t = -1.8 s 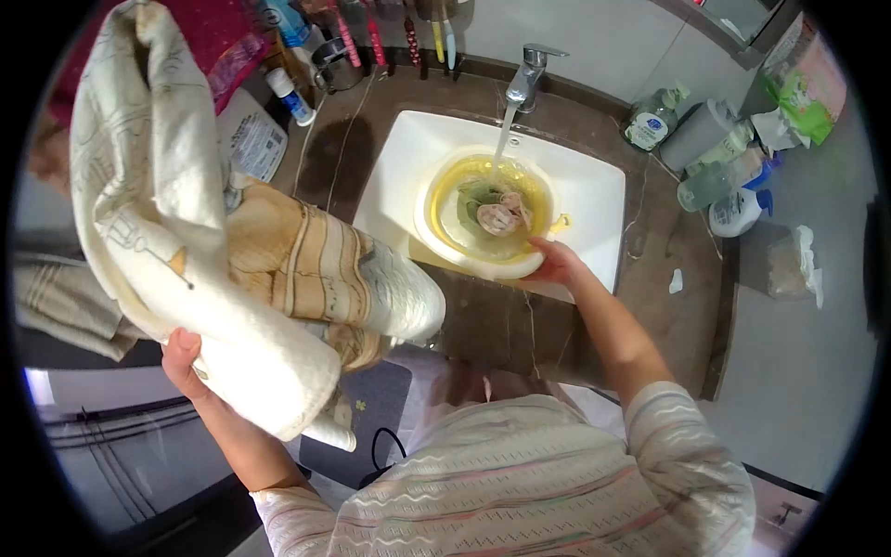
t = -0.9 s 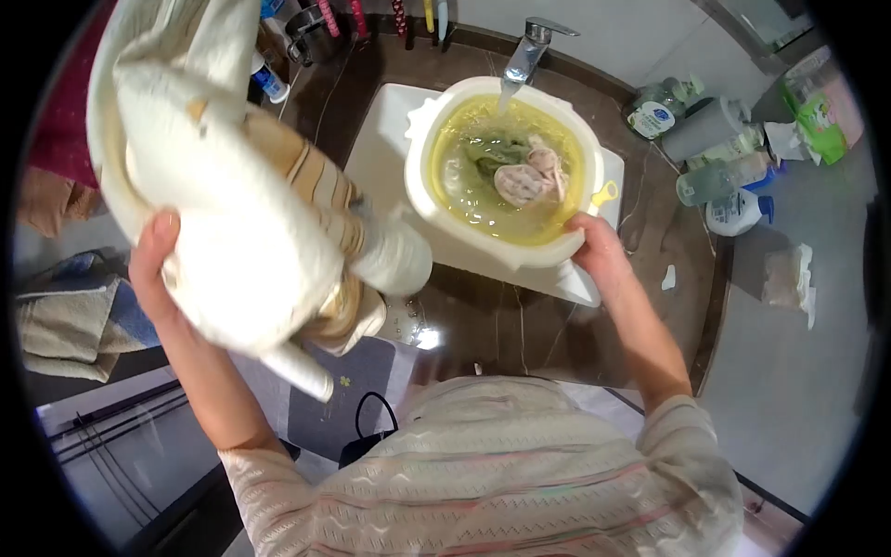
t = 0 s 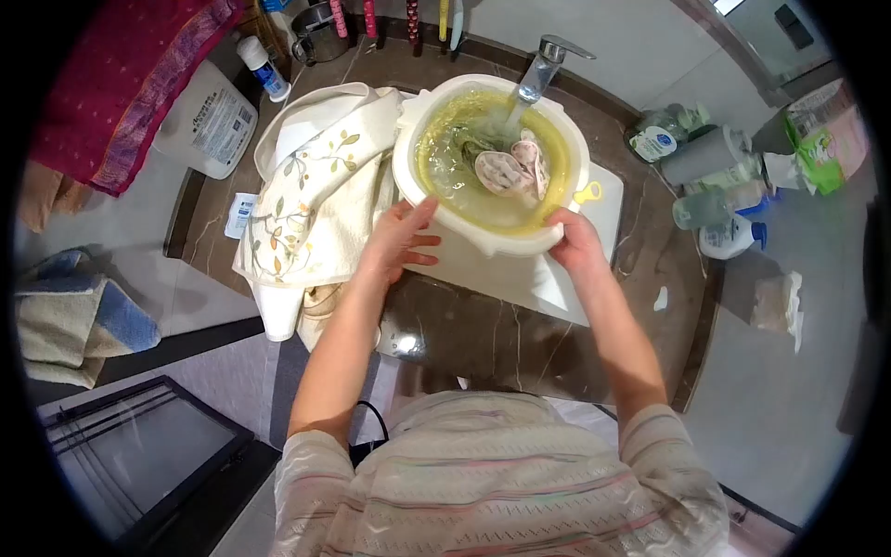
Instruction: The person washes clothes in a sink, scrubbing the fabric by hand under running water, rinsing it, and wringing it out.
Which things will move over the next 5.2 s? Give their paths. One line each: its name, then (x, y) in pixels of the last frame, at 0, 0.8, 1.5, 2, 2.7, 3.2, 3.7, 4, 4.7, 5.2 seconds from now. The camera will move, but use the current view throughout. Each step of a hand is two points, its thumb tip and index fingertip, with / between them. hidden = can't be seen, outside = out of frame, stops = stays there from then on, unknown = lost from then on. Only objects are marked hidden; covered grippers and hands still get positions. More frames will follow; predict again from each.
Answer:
white and yellow plastic basin: (491, 163) (480, 153) (473, 153) (463, 159) (461, 157) (461, 160) (456, 158) (455, 162) (446, 170) (486, 192)
left hand: (436, 203)/(426, 209) (445, 192)/(444, 184) (413, 184)/(406, 173) (404, 191)/(398, 178) (405, 197)/(398, 184) (400, 199)/(397, 187) (389, 198)/(389, 187) (391, 202)/(391, 193) (399, 209)/(400, 201) (438, 224)/(441, 211)
right hand: (548, 217)/(541, 197) (520, 113)/(509, 102) (500, 225)/(496, 205) (487, 218)/(485, 202) (486, 217)/(484, 204) (483, 183)/(481, 172) (491, 186)/(493, 179) (495, 172)/(497, 171) (537, 171)/(518, 176) (553, 211)/(535, 210)

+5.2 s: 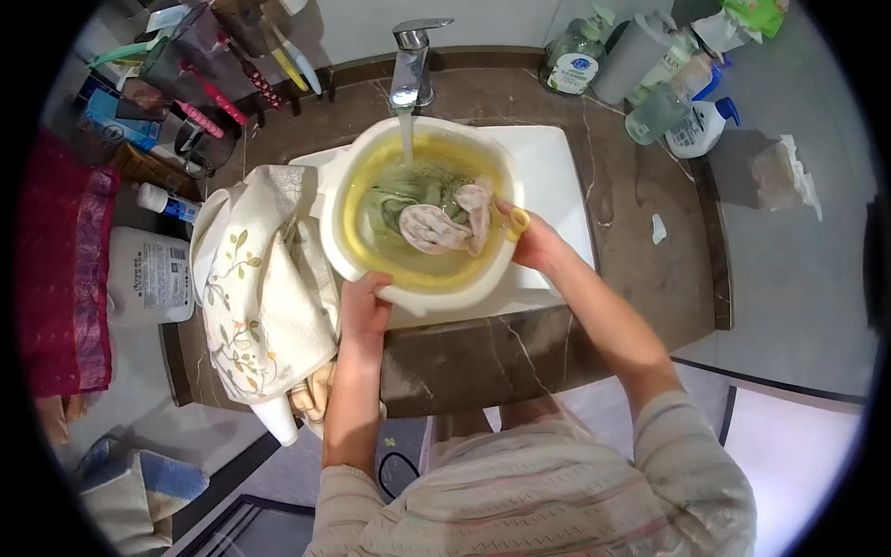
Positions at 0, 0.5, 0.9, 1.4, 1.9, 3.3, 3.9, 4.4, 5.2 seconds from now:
white and yellow plastic basin: (423, 213) (534, 228) (613, 243) (633, 241) (633, 211) (631, 224) (631, 224) (631, 224) (643, 224)
cream patterned cloth: (267, 292) (267, 292) (267, 292) (267, 292) (267, 292) (395, 248) (365, 255) (388, 261) (451, 243)
left hand: (386, 274)/(384, 258) (495, 299)/(490, 276) (576, 298)/(575, 274) (601, 286)/(598, 263) (569, 264)/(516, 215) (331, 216)/(318, 194) (383, 282)/(392, 267) (412, 309)/(416, 294) (420, 268)/(425, 256)
right hand: (497, 200)/(480, 207) (617, 263)/(607, 244) (672, 300)/(662, 281) (686, 298)/(678, 283) (687, 275)/(677, 254) (437, 247)/(445, 233) (441, 164)/(443, 134) (432, 197)/(444, 179) (675, 320)/(652, 317)

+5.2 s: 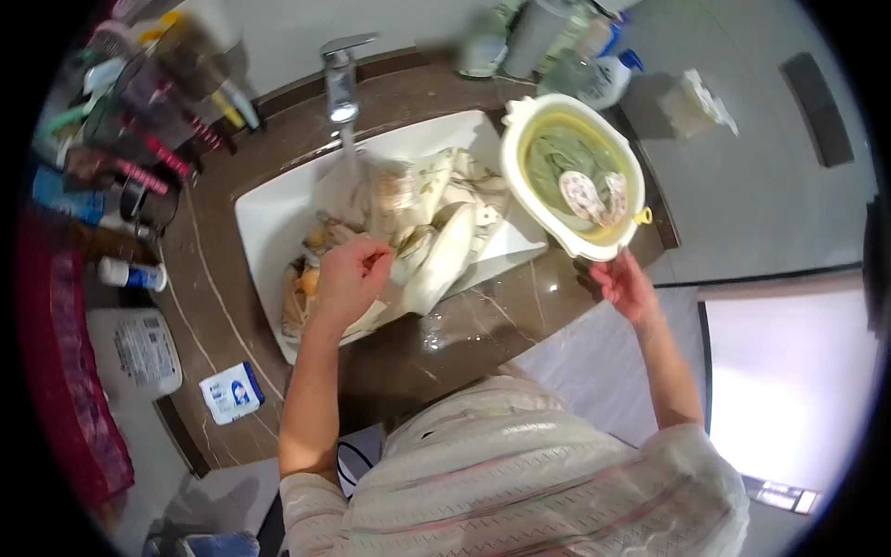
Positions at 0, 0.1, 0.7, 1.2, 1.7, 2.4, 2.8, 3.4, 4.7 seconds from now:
white and yellow plastic basin: (574, 175) (572, 177) (558, 185) (528, 212) (544, 215) (599, 193) (607, 185) stops
cream patterned cloth: (411, 234) (411, 234) (411, 234) (411, 234) (411, 234) (411, 234) (367, 257) (375, 244) (344, 230)
left hand: (395, 262)/(395, 252) (459, 237)/(456, 221) (539, 218)/(530, 203) (521, 262)/(505, 239) (537, 265)/(517, 238) (612, 234)/(595, 224) (439, 258)/(438, 243) (302, 239)/(298, 209) (267, 195)/(265, 178)
right hand: (625, 248)/(604, 252) (635, 235)/(616, 235) (636, 193)/(630, 188) (608, 173)/(602, 156) (597, 169)/(595, 163) (664, 180)/(659, 176) (377, 172)/(375, 169) (441, 176)/(444, 177) (431, 137)/(435, 127)

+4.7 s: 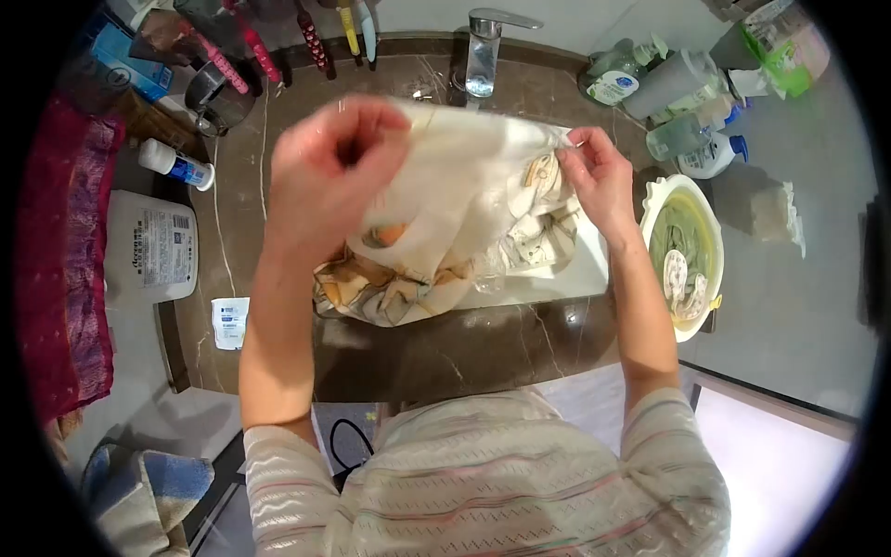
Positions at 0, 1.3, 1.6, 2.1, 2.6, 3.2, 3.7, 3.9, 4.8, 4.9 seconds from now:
cream patterned cloth: (445, 209) (430, 239) (427, 242) (434, 238) (444, 234) (440, 240) (443, 231) (441, 231) (430, 236) (448, 238)
left hand: (399, 148)/(401, 127) (375, 274)/(375, 260) (355, 280)/(357, 266) (358, 277)/(360, 264) (380, 277)/(379, 257) (386, 275)/(388, 273) (398, 250)/(400, 241) (400, 254)/(400, 241) (352, 258)/(355, 236) (392, 238)/(389, 204)
right hand: (562, 152)/(568, 143) (459, 202)/(462, 202) (516, 172)/(517, 165) (519, 173)/(521, 171) (539, 177)/(539, 164) (478, 190)/(482, 181) (457, 190)/(456, 177) (470, 210)/(450, 188) (491, 193)/(491, 176) (424, 221)/(421, 201)

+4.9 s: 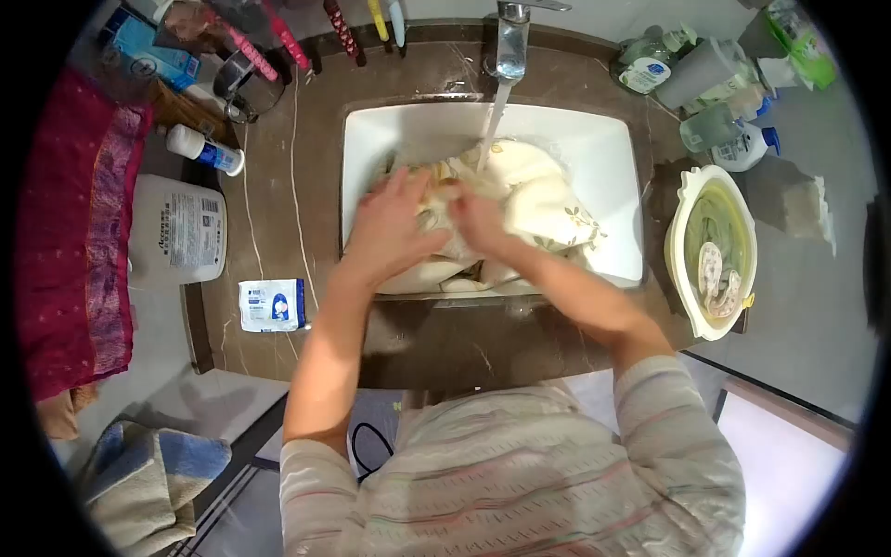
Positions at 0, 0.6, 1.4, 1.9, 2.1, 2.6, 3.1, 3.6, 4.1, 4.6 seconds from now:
left hand: (423, 220)/(420, 186) (414, 243)/(416, 218) (428, 234)/(424, 225) (491, 177)/(494, 167) (435, 228)/(436, 219) (420, 248)/(415, 233) (418, 247)/(412, 233) (417, 239)/(412, 225) (425, 233)/(415, 223) (468, 213)/(462, 191)
right hand: (456, 207)/(454, 187) (475, 192)/(459, 164) (458, 221)/(435, 186) (519, 185)/(514, 175) (489, 176)/(486, 170) (439, 204)/(439, 198) (439, 218)/(435, 197) (444, 226)/(419, 204) (487, 232)/(454, 204) (512, 150)/(516, 148)

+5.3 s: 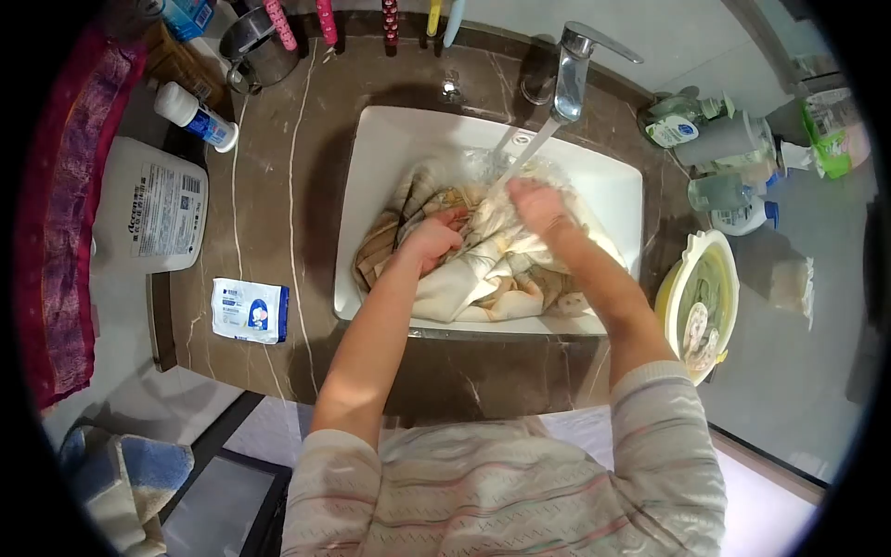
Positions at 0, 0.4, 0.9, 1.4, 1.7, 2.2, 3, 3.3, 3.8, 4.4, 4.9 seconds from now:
cream patterned cloth: (476, 248) (487, 244) (511, 247) (530, 224) (487, 250) (491, 241) (479, 250) (489, 249) (492, 244) (507, 253) (507, 253)
left hand: (457, 246)/(470, 214) (474, 243)/(472, 217) (440, 280)/(428, 225) (486, 216)/(480, 146) (447, 270)/(434, 227) (440, 263)/(430, 235) (407, 281)/(407, 257) (408, 271)/(405, 243) (445, 252)/(449, 223) (427, 184)/(439, 190) (440, 213)/(439, 211)
right hand: (520, 194)/(509, 181) (514, 209)/(502, 183) (599, 182)/(596, 181) (648, 190)/(644, 188) (531, 202)/(536, 194) (456, 219)/(458, 207) (531, 188)/(531, 173) (498, 230)/(476, 210) (553, 221)/(533, 197) (569, 205)/(566, 198) (517, 194)/(520, 182)

